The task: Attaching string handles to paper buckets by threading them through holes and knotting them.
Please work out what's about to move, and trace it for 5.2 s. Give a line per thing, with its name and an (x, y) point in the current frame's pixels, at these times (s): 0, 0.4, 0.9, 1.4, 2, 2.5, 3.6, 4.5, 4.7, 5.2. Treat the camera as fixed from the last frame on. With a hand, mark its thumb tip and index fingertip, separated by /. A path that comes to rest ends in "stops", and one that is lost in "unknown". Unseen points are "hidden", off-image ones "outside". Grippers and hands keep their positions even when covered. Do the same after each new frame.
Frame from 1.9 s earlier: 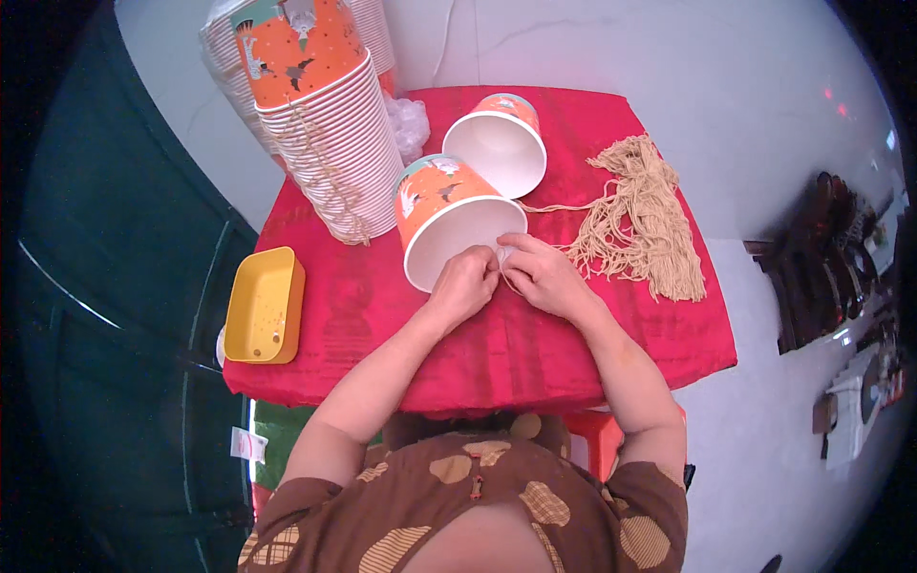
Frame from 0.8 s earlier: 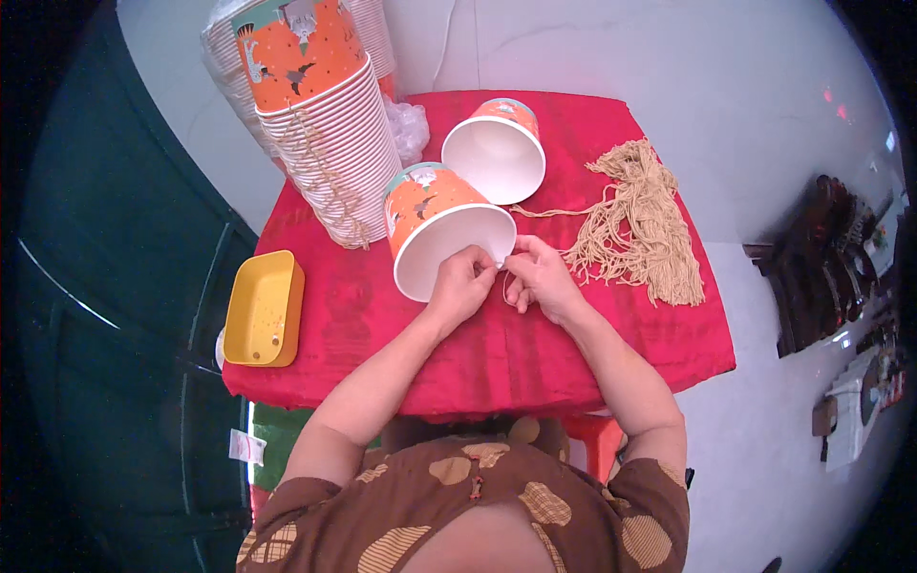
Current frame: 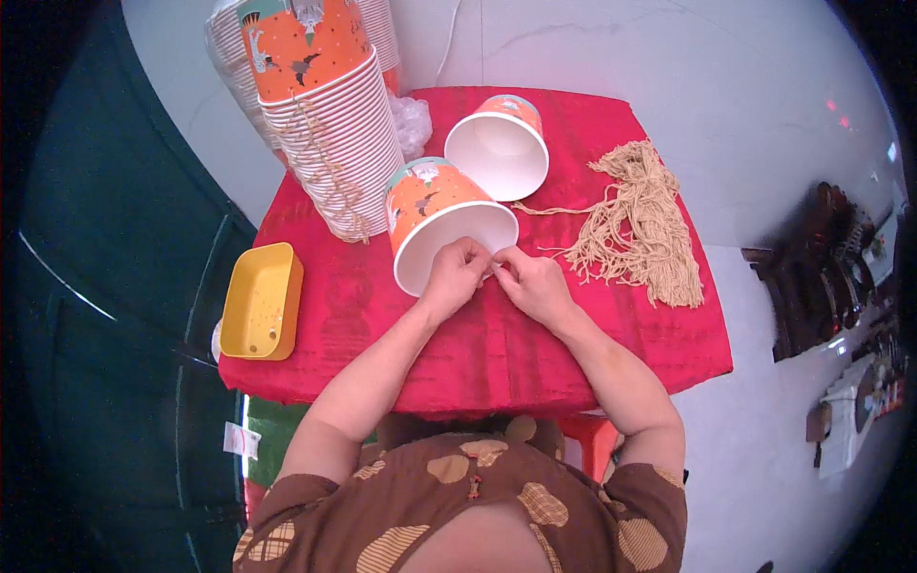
orange printed paper bucket: (450, 223) (453, 223) (455, 222) (455, 222) (455, 222) (456, 220) (448, 222) (446, 221) (452, 218) (471, 243)
tan string handle: (489, 269) (489, 265) (489, 265) (490, 266) (488, 270) (490, 272) (492, 277) (498, 278) (514, 287) hidden
left hand: (487, 257)/(487, 265) (486, 251)/(488, 265) (482, 269)/(479, 270) (481, 269)/(479, 270) (481, 269)/(477, 270) (481, 268)/(477, 269) (475, 270)/(470, 271) (476, 266)/(470, 260) (482, 264)/(476, 262) (492, 340)/(483, 334)
right hand: (498, 268)/(501, 260) (496, 262)/(498, 262) (496, 264)/(499, 260) (494, 270)/(498, 267) (494, 275)/(497, 274) (498, 272)/(496, 272) (510, 288)/(504, 284) (511, 279)/(512, 283) (504, 259)/(513, 262) (540, 232)/(541, 229)

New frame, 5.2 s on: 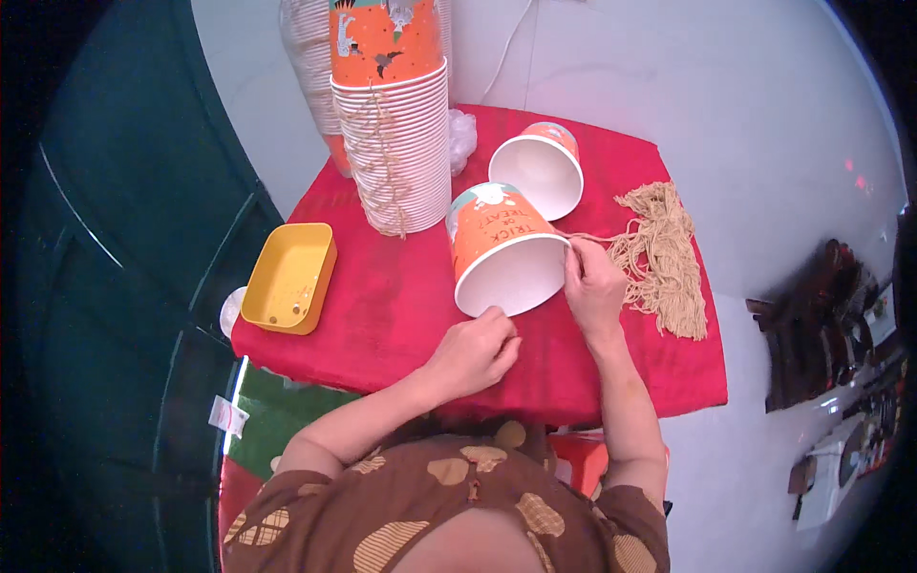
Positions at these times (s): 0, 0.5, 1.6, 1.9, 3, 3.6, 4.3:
orange printed paper bucket: (504, 249) (451, 273) (433, 274) (434, 286) (425, 276) (450, 286) (452, 289)
left hand: (512, 342)/(504, 336) (435, 340)/(411, 346) (437, 341)/(462, 348) (439, 351)/(463, 359) (442, 336)/(464, 339) (441, 349)/(434, 383) (442, 352)/(439, 384)
right hand: (568, 248)/(570, 246) (497, 290)/(490, 266) (488, 378)/(486, 372) (531, 347)/(523, 331) (521, 357)/(512, 363) (484, 382)/(479, 392) (481, 381)/(473, 396)

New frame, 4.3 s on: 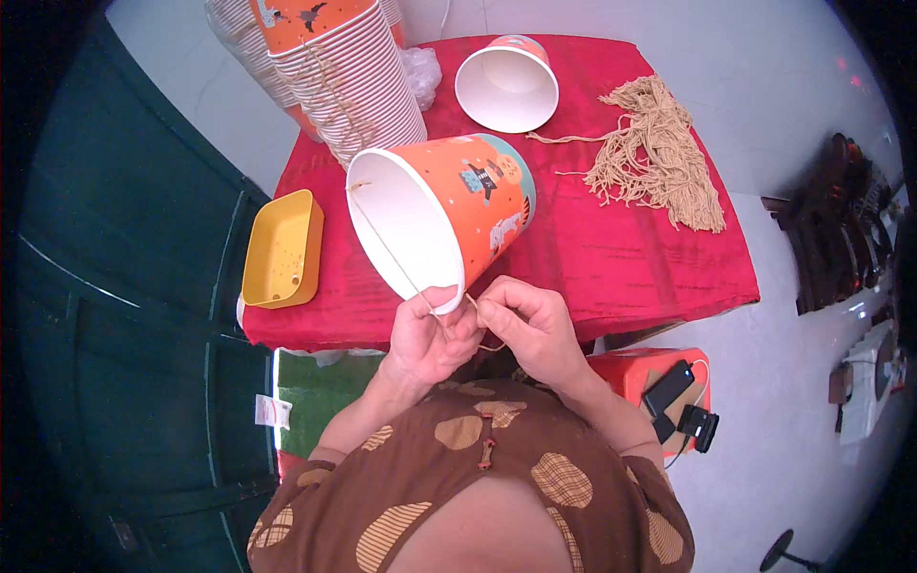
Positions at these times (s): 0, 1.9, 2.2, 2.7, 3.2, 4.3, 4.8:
orange printed paper bucket: (436, 216) (450, 158) (446, 166) (442, 174) (450, 174) (454, 170) (456, 167)
tan string handle: (431, 308) (488, 259) (484, 246) (485, 252) (488, 251) (497, 238) (511, 227)
left hand: (439, 285)/(442, 320) (506, 262)/(499, 259) (475, 177)/(477, 177) (487, 202)/(482, 200) (491, 203)/(484, 204) (493, 208)/(486, 216) (497, 207)/(492, 213)
right hand: (483, 307)/(478, 325) (506, 199)/(504, 210) (501, 190)/(499, 194) (500, 195)/(499, 195) (523, 202)/(518, 203) stops

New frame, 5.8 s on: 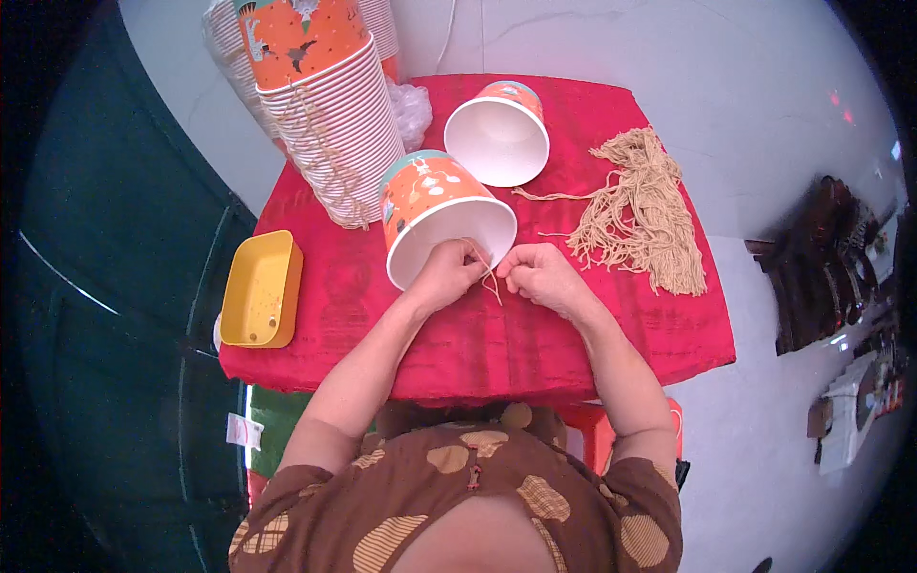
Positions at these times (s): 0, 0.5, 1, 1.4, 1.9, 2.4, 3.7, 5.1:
tan string handle: (490, 282) (489, 280) (489, 285) (485, 257) (468, 297) (459, 313) stops
right hand: (508, 274)/(501, 278) (506, 262)/(507, 275) (500, 280)/(507, 277) (525, 234)/(520, 243) (512, 253)/(501, 255) (508, 258)/(502, 251) (502, 272)/(500, 272) (499, 255)/(490, 246)

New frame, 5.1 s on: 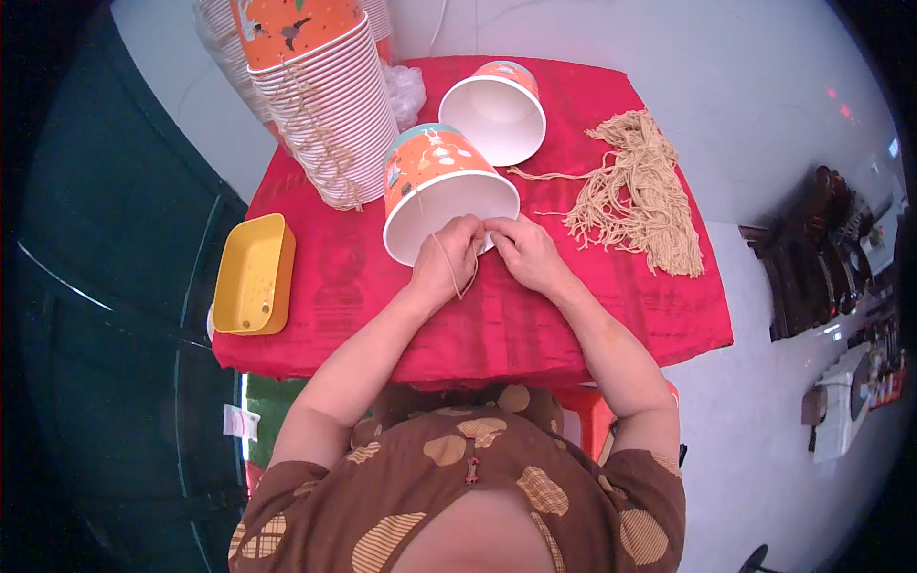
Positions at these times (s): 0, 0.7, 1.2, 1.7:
right hand: (495, 234)/(486, 226) (489, 247)/(488, 243) (490, 261)/(494, 259) (493, 263)/(496, 260)

